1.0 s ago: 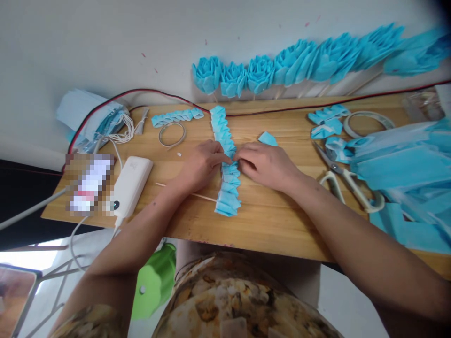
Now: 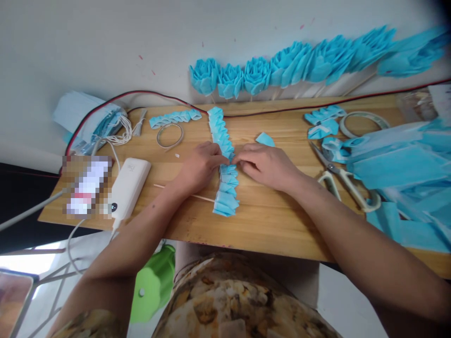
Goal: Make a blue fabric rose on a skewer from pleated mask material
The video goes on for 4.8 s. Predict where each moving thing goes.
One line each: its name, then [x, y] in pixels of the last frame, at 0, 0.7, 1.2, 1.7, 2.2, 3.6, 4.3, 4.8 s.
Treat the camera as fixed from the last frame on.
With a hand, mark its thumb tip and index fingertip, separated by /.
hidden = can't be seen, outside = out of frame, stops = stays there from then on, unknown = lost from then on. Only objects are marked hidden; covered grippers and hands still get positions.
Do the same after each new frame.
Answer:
left hand: [222, 159]/[230, 165] [217, 157]/[224, 162] [218, 158]/[220, 161] [218, 160]/[220, 164] [218, 162]/[220, 165] [197, 188]/[195, 193] [197, 179]/[198, 185] [197, 181]/[201, 183]
right hand: [244, 161]/[233, 165] [242, 162]/[230, 165] [246, 162]/[230, 164] [242, 165]/[228, 167] [246, 160]/[228, 160] [245, 164]/[227, 165] [244, 162]/[228, 154] [245, 161]/[229, 148]

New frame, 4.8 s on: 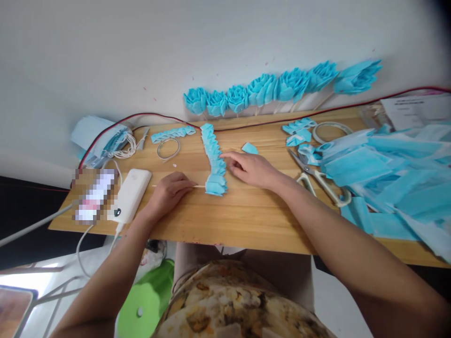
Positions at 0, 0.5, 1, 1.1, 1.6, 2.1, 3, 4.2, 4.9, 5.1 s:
pleated blue fabric strip on a wooden skewer: [216, 165] [214, 162] [211, 154] [212, 154] [211, 152] [215, 179] [217, 187] [215, 186] stops
left hand: [191, 186]/[195, 188] [187, 182]/[191, 188] [187, 166]/[191, 171] [187, 166]/[191, 171] [184, 166]/[186, 166] [186, 189]/[188, 193] [189, 202]/[192, 207] stops
right hand: [233, 167]/[219, 157] [234, 165]/[221, 156] [232, 170]/[226, 165] [229, 169]/[227, 168] [228, 166]/[227, 168] [228, 162]/[228, 168] [227, 167]/[217, 170] [222, 183]/[216, 190] [227, 166]/[222, 169] [223, 167]/[223, 171]

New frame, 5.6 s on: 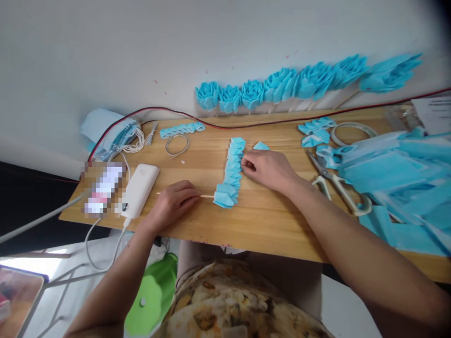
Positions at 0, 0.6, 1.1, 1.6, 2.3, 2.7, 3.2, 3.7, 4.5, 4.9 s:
pleated blue fabric strip on a wooden skewer: [230, 177] [231, 176] [231, 173] [230, 174] [229, 175] [227, 178] [228, 179] [229, 179] [228, 183] [228, 187]
left hand: [197, 196]/[201, 197] [199, 187]/[203, 191] [204, 180]/[206, 183] [204, 181]/[207, 185] [201, 180]/[203, 182] [201, 180]/[202, 183] [200, 179]/[202, 184] [201, 180]/[202, 183] [200, 180]/[204, 184] [202, 181]/[206, 186]
right hand: [247, 166]/[246, 169] [246, 166]/[245, 169] [245, 165]/[245, 169] [244, 165]/[244, 169] [249, 157]/[246, 164] [252, 151]/[251, 159] [250, 157]/[237, 161] [249, 160]/[237, 164] [248, 161]/[236, 167] [248, 161]/[236, 167]

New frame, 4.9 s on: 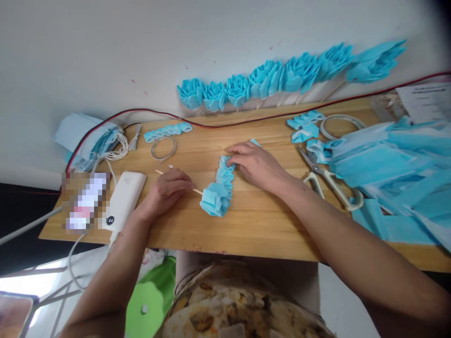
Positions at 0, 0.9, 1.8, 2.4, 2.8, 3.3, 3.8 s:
pleated blue fabric strip on a wooden skewer: [218, 191] [222, 191] [219, 192] [219, 192] [219, 192] [220, 190] [224, 152]
left hand: [190, 187]/[195, 191] [195, 188]/[200, 193] [195, 190]/[197, 194] [195, 190]/[196, 195] [195, 190]/[197, 195] [194, 190]/[197, 194] [194, 164]/[198, 167]
right hand: [238, 161]/[226, 168] [238, 162]/[225, 168] [246, 156]/[229, 151] [235, 155]/[232, 160] [235, 157]/[227, 158] [233, 161]/[222, 149] [233, 123]/[223, 112]

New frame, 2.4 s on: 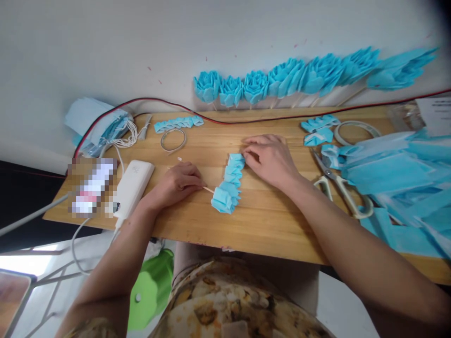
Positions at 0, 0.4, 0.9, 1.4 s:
pleated blue fabric strip on a wooden skewer: [228, 189] [228, 188] [229, 186] [237, 149]
left hand: [204, 184]/[204, 189] [204, 184]/[205, 189] [203, 184]/[205, 188] [205, 158]/[208, 162]
right hand: [246, 152]/[242, 158] [246, 154]/[238, 155] [244, 158]/[234, 146] [250, 119]/[241, 107]

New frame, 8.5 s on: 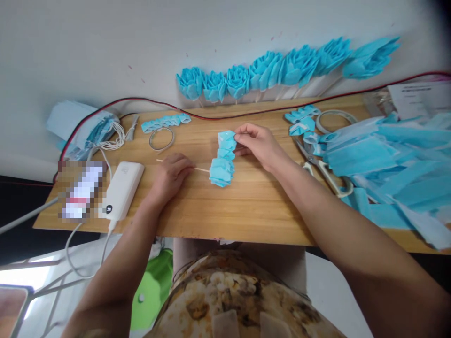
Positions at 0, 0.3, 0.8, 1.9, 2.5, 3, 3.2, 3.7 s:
left hand: [193, 165]/[194, 170] [191, 164]/[193, 169] [190, 164]/[192, 170] [188, 164]/[192, 169] [197, 160]/[196, 165] [218, 162]/[213, 165] [219, 161]/[215, 166] [220, 162]/[214, 168]
right hand: [231, 137]/[234, 136] [230, 140]/[233, 139] [228, 141]/[231, 140] [224, 148]/[226, 148] [224, 150]/[226, 149] [224, 149]/[223, 151] [224, 148]/[224, 151] [226, 153]/[220, 153]

